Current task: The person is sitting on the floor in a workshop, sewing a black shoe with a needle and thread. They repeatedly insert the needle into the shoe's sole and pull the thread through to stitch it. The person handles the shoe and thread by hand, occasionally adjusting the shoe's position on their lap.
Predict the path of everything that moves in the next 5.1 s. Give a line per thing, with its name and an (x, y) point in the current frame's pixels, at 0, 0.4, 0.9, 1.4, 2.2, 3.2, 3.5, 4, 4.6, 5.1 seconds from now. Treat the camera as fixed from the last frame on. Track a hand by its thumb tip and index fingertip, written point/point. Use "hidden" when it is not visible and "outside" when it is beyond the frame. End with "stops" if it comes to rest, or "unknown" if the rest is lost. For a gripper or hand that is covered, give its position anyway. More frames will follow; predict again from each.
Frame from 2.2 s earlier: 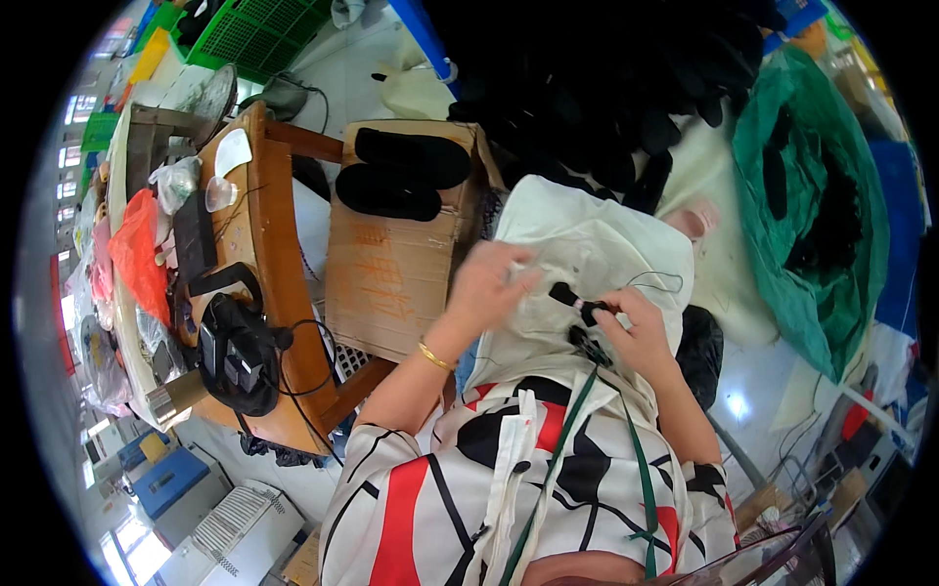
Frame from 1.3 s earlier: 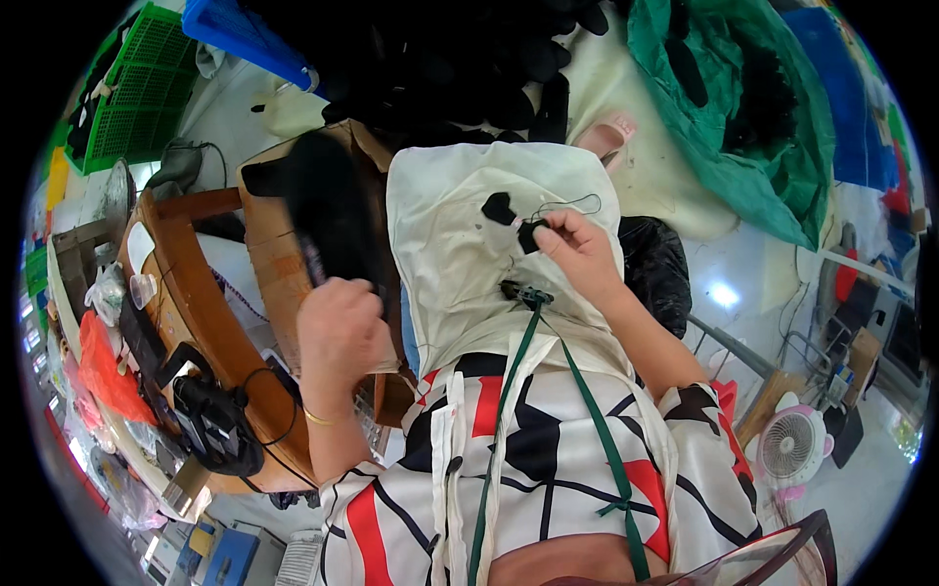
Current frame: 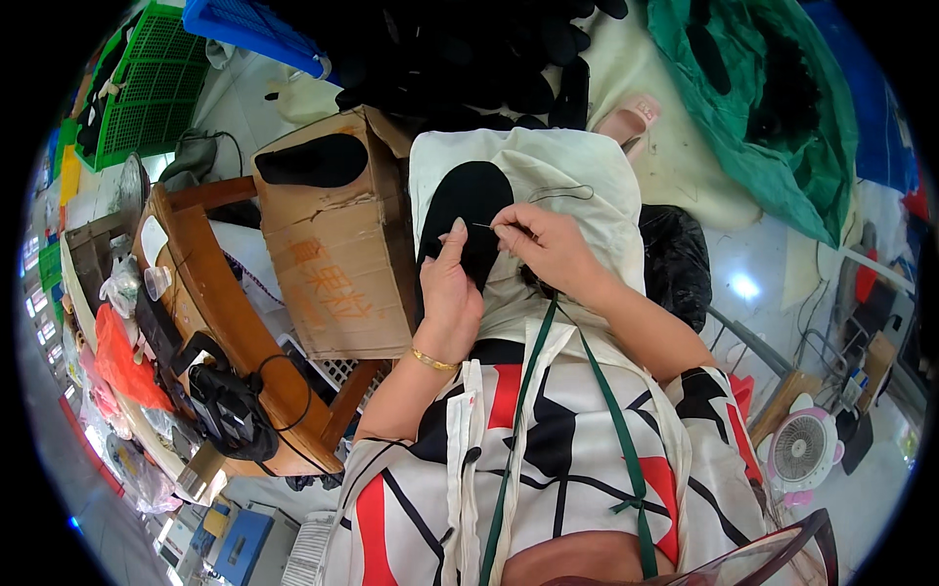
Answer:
black cloth shoe: (461, 234) (464, 235) (466, 243) (467, 242) (465, 247) (504, 276) (535, 235) (541, 236) (536, 235) (528, 230)
small black bow with shiny center: (491, 246) (490, 247) (489, 252) (489, 251) hidden (514, 290) (544, 262) (547, 265) (543, 270) (544, 272)
sewing needle with black thread: (486, 226) (484, 228) (485, 235) (484, 235) (486, 224) (721, 193) (777, 218) (775, 222) (642, 240) (552, 272)
left hand: (460, 222)/(454, 230) (465, 227)/(460, 230) (474, 234)/(467, 240) (470, 231)/(466, 237) (491, 241)/(491, 245) (539, 268)/(519, 249) (554, 274)/(548, 257) (557, 273)/(549, 258) (546, 273)/(541, 260) (532, 264)/(538, 264)
right hand: (504, 231)/(501, 225) (502, 235)/(497, 228) (501, 236)/(499, 232) (506, 243)/(501, 235) (493, 228)/(499, 220) (779, 166)/(774, 186) (806, 224)/(802, 226) (788, 223)/(783, 224) (647, 246)/(640, 241) (568, 287)/(560, 278)

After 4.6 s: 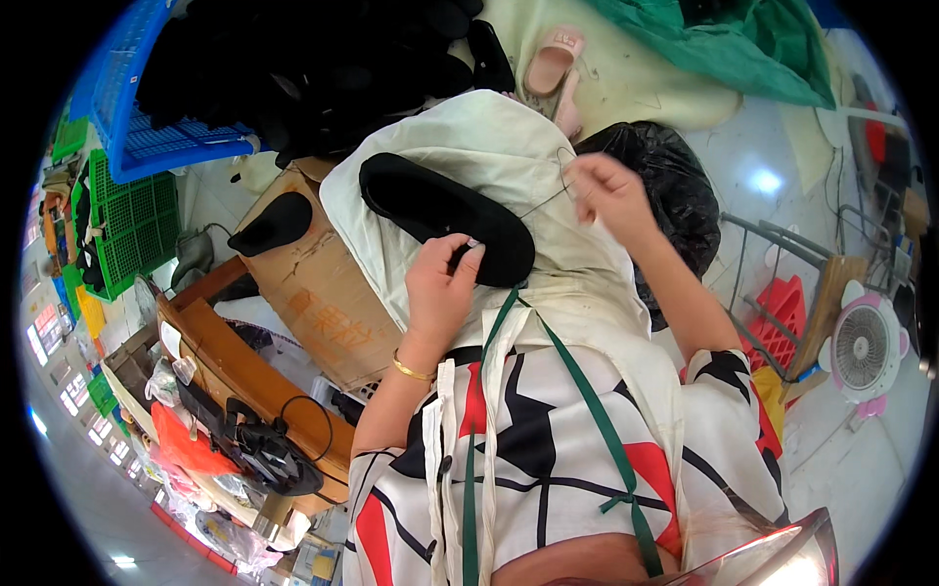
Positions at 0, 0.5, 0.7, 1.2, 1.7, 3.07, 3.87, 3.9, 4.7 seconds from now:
small black bow with shiny center: (471, 246) (478, 247) (478, 246) (482, 245) (498, 247) (494, 240) (460, 255) (458, 256) (468, 277)
sewing needle with black thread: (566, 173) (483, 244) (484, 243) (486, 242) (500, 242) (502, 246) (470, 255) (478, 236) (543, 183)
left hand: (473, 248)/(466, 237) (462, 244)/(472, 242) (464, 245)/(472, 242) (472, 246)/(475, 243) (489, 245)/(486, 244) (494, 249)/(494, 247) (460, 263)/(455, 253) (459, 264)/(454, 255) (469, 282)/(465, 268)
right hand: (574, 176)/(566, 175) (504, 254)/(496, 247) (503, 253)/(495, 246) (505, 251)/(497, 250) (506, 246)/(506, 249) (507, 247)/(497, 233) (478, 247)/(470, 237) (476, 241)/(470, 233) (552, 142)/(544, 150)

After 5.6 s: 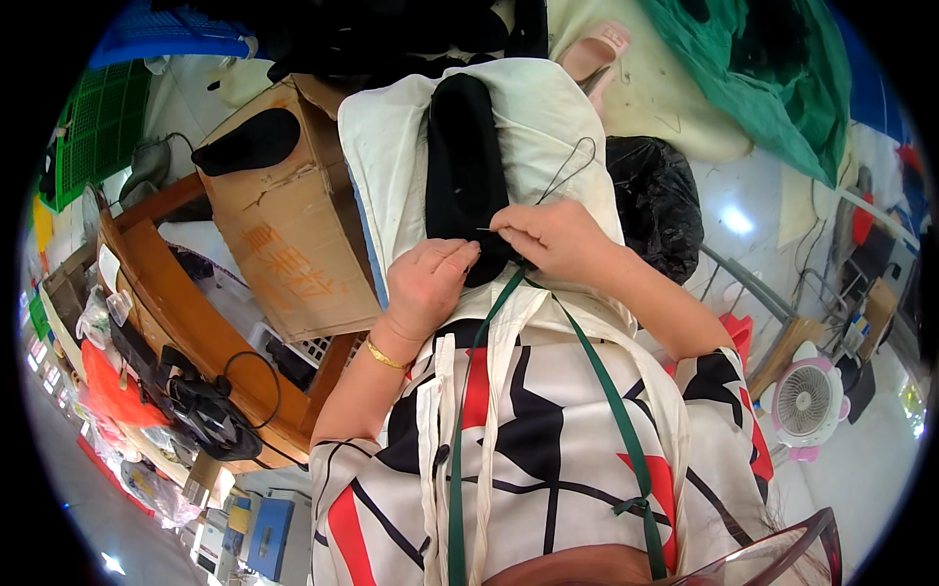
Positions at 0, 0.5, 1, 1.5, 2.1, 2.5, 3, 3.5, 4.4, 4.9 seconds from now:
sewing needle with black thread: (489, 230) (488, 233) (479, 232) (459, 224) (436, 201) (560, 72) (526, 108) (486, 236) (480, 233) (477, 229)
right hand: (508, 235)/(501, 226) (511, 239)/(502, 231) (496, 234)/(493, 227) (469, 227)/(468, 217) (440, 192)/(447, 192) (569, 54)/(574, 68) (535, 102)/(525, 105) (509, 244)/(501, 235) (497, 249)/(499, 239) (486, 233)/(492, 226)

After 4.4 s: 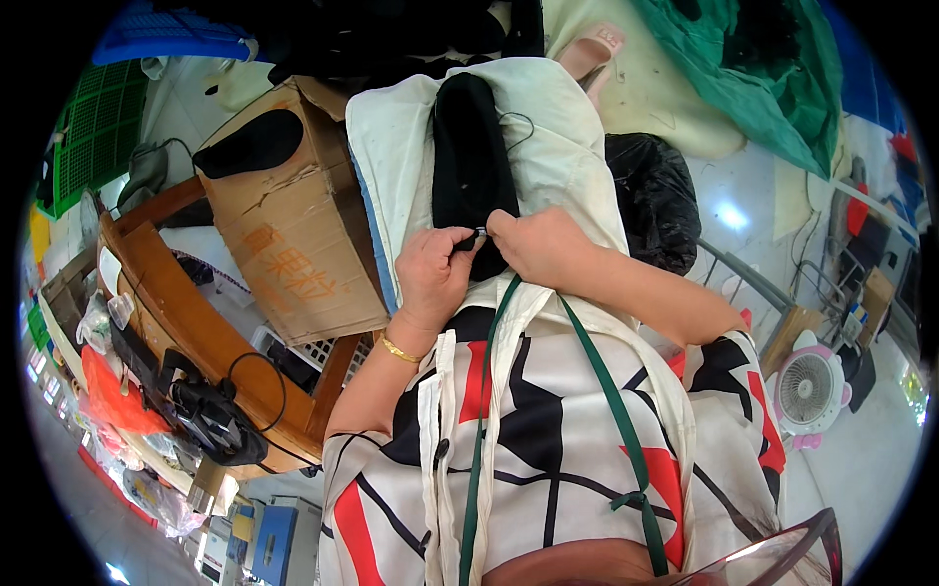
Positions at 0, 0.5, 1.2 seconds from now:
sewing needle with black thread: (486, 229) (483, 225) (462, 221)
right hand: (503, 244)/(505, 234) (492, 228)/(498, 221) (460, 213)/(467, 212)

